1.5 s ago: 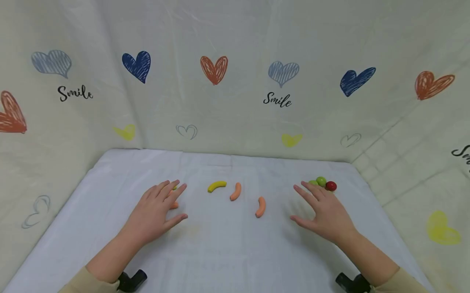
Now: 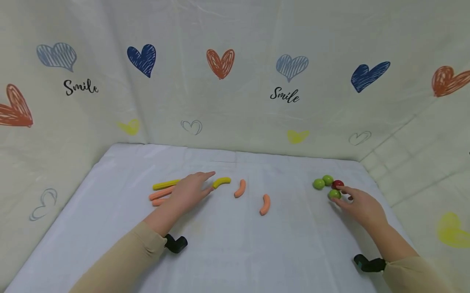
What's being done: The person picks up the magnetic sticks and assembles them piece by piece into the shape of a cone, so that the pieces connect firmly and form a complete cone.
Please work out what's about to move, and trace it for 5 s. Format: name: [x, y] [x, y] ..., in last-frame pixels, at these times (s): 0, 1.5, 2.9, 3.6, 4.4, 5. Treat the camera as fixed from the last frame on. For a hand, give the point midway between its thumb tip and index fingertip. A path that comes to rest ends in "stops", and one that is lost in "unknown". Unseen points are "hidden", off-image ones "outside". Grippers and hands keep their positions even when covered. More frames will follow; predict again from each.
yellow curved magnetic stick: [221, 181] [222, 180] [219, 204] stops
green magnetic ball: [334, 195] [328, 191] [243, 202] [234, 206] stops
left hand: [220, 182] [230, 180] [227, 204] [230, 210] stops
right hand: [342, 196] [336, 195] [249, 205] [240, 209] [269, 199] [277, 209]

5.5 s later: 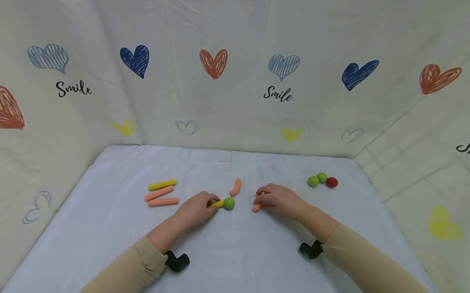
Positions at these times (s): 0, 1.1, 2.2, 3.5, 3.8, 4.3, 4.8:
yellow curved magnetic stick: [216, 205] [215, 207] [215, 209] [221, 234] [223, 237] stops
pink curved magnetic stick: [258, 205] [252, 201] [244, 203] [234, 203] stops
green magnetic ball: [229, 203] [229, 204] [229, 204] [225, 213] [224, 215] stops
left hand: [225, 206] [224, 206] [227, 204] [236, 210] [235, 212] [233, 208] [237, 204]
right hand: [265, 207] [255, 205] [249, 205] [244, 203] [240, 202] [240, 202] [268, 190]

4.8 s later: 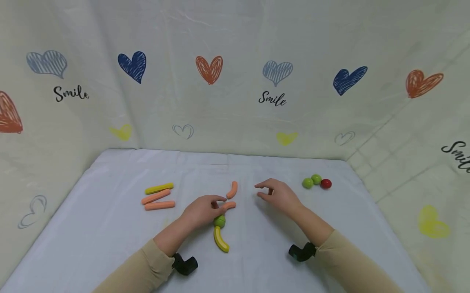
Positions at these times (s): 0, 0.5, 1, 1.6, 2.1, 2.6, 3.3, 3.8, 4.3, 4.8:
green magnetic ball: [308, 183] [308, 183] [307, 182] [306, 182] [300, 185] [279, 191] [244, 203] [240, 203] stops
right hand: [264, 193] [306, 184] [314, 182] [313, 184] [309, 185] [285, 193] [250, 206] [246, 205] [249, 204] [249, 205]

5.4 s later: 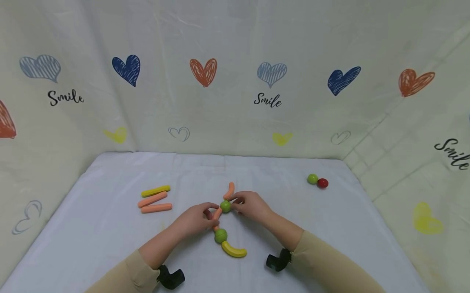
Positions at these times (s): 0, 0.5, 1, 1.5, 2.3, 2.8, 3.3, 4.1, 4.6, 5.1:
left hand: [225, 217] [223, 222] [222, 221] [222, 221] [222, 221] [222, 221] [222, 221] [223, 220] [222, 220] [228, 208]
right hand: [235, 205] [230, 207] [237, 200] [240, 193] [236, 194] [236, 196] [240, 198] [238, 197] [236, 197] [237, 202]

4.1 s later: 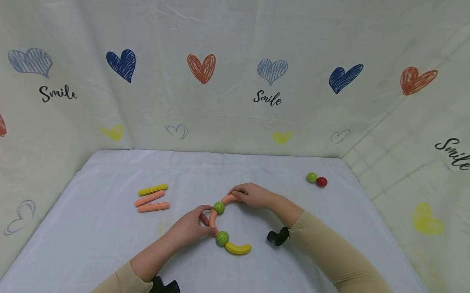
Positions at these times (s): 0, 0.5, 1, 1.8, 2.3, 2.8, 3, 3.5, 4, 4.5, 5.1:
yellow curved magnetic stick: [238, 249] [238, 249] [238, 249] [236, 249] [247, 236] [253, 224] stops
pink curved magnetic stick: [212, 222] [213, 222] [213, 226] [211, 226] [218, 223] [223, 218] stops
pink curved magnetic stick: [231, 198] [230, 197] [231, 199] [231, 200] [229, 194] [226, 189] stops
green magnetic ball: [222, 238] [222, 238] [222, 238] [220, 237] [230, 231] [236, 224] stops
left hand: [221, 220] [221, 220] [227, 207] [228, 209] [228, 205] [229, 198] [229, 197] [228, 187] [232, 189] stops
right hand: [237, 196] [234, 196] [236, 201] [236, 202] [233, 195] [231, 191] [232, 190] [242, 182] [271, 179] [307, 173] [315, 177]

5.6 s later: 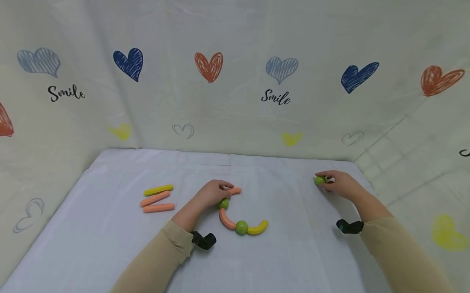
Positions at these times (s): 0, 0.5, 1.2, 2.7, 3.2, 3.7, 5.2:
yellow curved magnetic stick: [258, 230] [258, 230] [258, 230] [258, 230] [258, 230] [259, 232] [255, 212]
green magnetic ball: [319, 180] [306, 178] [258, 190] [246, 194] [246, 194] [246, 194] [246, 198]
right hand: [325, 182] [311, 178] [262, 192] [254, 194] [264, 216] [265, 235] [261, 212]

